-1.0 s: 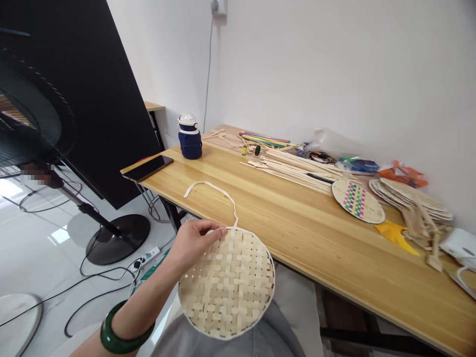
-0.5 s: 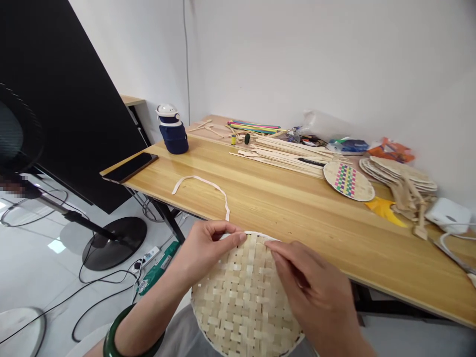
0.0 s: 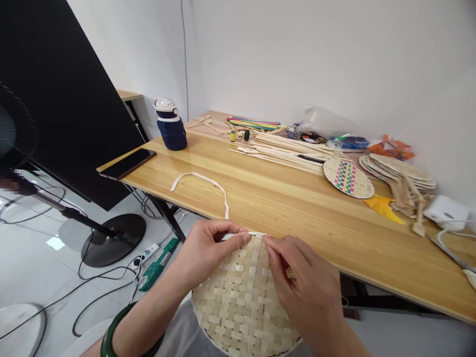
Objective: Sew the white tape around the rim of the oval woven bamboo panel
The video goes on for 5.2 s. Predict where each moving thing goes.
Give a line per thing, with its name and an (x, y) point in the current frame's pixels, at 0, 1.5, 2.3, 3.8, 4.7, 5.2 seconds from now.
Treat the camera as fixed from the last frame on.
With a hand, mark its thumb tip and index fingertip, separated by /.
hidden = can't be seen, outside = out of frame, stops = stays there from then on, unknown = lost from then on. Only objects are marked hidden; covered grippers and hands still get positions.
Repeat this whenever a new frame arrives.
oval woven bamboo panel: (245, 296) (260, 298) (275, 298) (263, 289) (256, 253) (261, 252)
white fabric tape: (227, 213) (228, 213) (233, 217) (231, 210) (230, 193) (233, 189)
sewing needle with thread: (263, 238) (311, 223) (269, 241) (451, 283) (284, 189) (286, 190)
left hand: (252, 235)/(250, 243) (263, 240)/(259, 248) (268, 250)/(264, 253) (264, 235)/(258, 242) (255, 207)/(249, 214) (257, 202)/(248, 208)
right hand: (271, 247)/(264, 243) (306, 228)/(303, 231) (270, 243)/(274, 250) (425, 247)/(427, 254) (283, 185)/(281, 188) (286, 188)/(282, 190)

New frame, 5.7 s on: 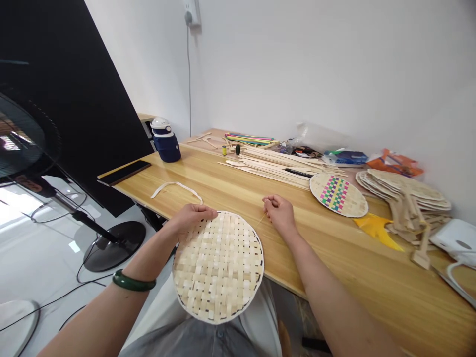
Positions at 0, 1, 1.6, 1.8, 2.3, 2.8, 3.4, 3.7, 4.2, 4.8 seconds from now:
oval woven bamboo panel: (218, 267) (215, 269) (215, 266) (207, 269) (183, 301) (186, 321) (182, 323) (185, 326) (187, 325) (183, 307)
white fabric tape: (200, 200) (197, 198) (197, 199) (193, 200) (185, 219) (179, 219) stops
sewing needle with thread: (264, 203) (266, 202) (264, 202) (270, 204) (285, 220) (311, 248) hidden hidden hidden (212, 247)
left hand: (223, 213)/(219, 219) (220, 214)/(218, 220) (219, 215)/(217, 221) (212, 217)/(210, 225) (187, 239)/(188, 247) (207, 256)/(206, 262) (199, 260)/(201, 267) (201, 260)/(206, 266) (205, 261)/(208, 268) (202, 260)/(203, 265)

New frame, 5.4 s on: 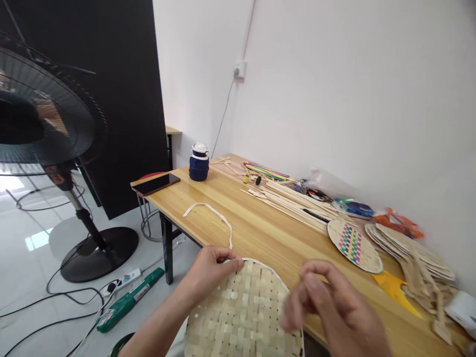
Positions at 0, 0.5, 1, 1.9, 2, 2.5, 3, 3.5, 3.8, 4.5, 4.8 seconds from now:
oval woven bamboo panel: (244, 317) (222, 305) (239, 336) (239, 348) (239, 348) (238, 347) (244, 344) (241, 329) (257, 331) (261, 327) (253, 341)
white fabric tape: (231, 241) (227, 235) (229, 249) (228, 254) (228, 254) (228, 254) (227, 260) (228, 259) (229, 266) (230, 273) (230, 270)
sewing needle with thread: (301, 280) hidden hidden (257, 285) (257, 285) (256, 285) (252, 287) (261, 301) (267, 309) (264, 312) (258, 306)
left hand: (247, 265)/(241, 277) (221, 247)/(217, 261) (241, 272)/(238, 287) (249, 281)/(247, 298) (249, 282)/(247, 298) (248, 281)/(247, 297) (247, 291)/(251, 303) (248, 289)/(251, 300) (256, 306)/(260, 315) (259, 317)/(262, 330) (254, 315)/(255, 326)

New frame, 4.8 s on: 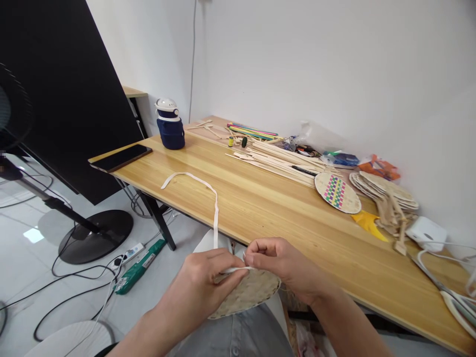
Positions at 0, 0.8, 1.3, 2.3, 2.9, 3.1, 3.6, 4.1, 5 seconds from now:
oval woven bamboo panel: (242, 291) (237, 285) (247, 309) (254, 315) (254, 316) (254, 315) (252, 318) (251, 313) (234, 282)
white fabric tape: (216, 233) (209, 214) (212, 220) (214, 221) (214, 221) (213, 221) (213, 222) (214, 220) (213, 214)
sewing needle with thread: (246, 261) (319, 239) (354, 228) hidden hidden hidden hidden hidden (261, 237)
left hand: (243, 269)/(244, 277) (224, 238)/(219, 245) (247, 252)/(245, 256) (252, 257)/(253, 261) (255, 257)/(256, 255) (253, 255)/(258, 250) (251, 255)/(246, 262) (249, 253)/(242, 264) (233, 234)/(232, 248)

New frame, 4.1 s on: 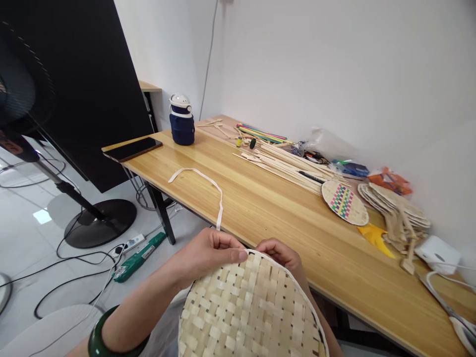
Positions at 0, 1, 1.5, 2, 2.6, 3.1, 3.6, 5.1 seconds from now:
oval woven bamboo panel: (251, 315) (235, 282) (213, 275) (227, 294) (225, 303) (225, 301) (223, 303) (242, 309)
sewing needle with thread: hidden (268, 239) (276, 242) (282, 244) (241, 247) (241, 246) (243, 247) (263, 243)
left hand: (254, 255)/(245, 264) (238, 233)/(235, 248) (214, 226)/(209, 243) (229, 241)/(228, 256) (232, 249)/(234, 263) (231, 248)/(232, 265) (231, 250)/(236, 263) (245, 260)/(247, 276)
right hand: (254, 260)/(254, 255) (292, 245)/(283, 248) unknown

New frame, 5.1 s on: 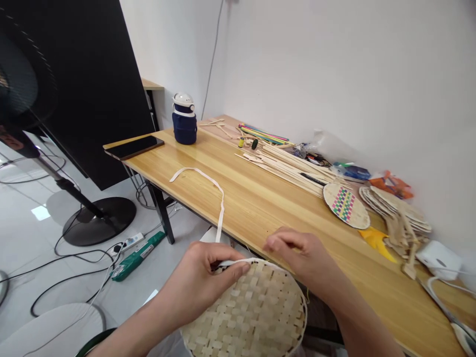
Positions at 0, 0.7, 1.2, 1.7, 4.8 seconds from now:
oval woven bamboo panel: (244, 312) (245, 305) (240, 301) (247, 296) (263, 216)
white fabric tape: (219, 228) (222, 221) (220, 220) (222, 217) (229, 173)
sewing needle with thread: (266, 245) (286, 224) hidden hidden (294, 204)
left hand: (248, 262)/(250, 278) (248, 255)/(246, 270) (242, 250)/(243, 261) (249, 245)/(251, 242) (257, 200)/(257, 189)
right hand: (270, 237)/(270, 255) (298, 211)/(296, 214) unknown

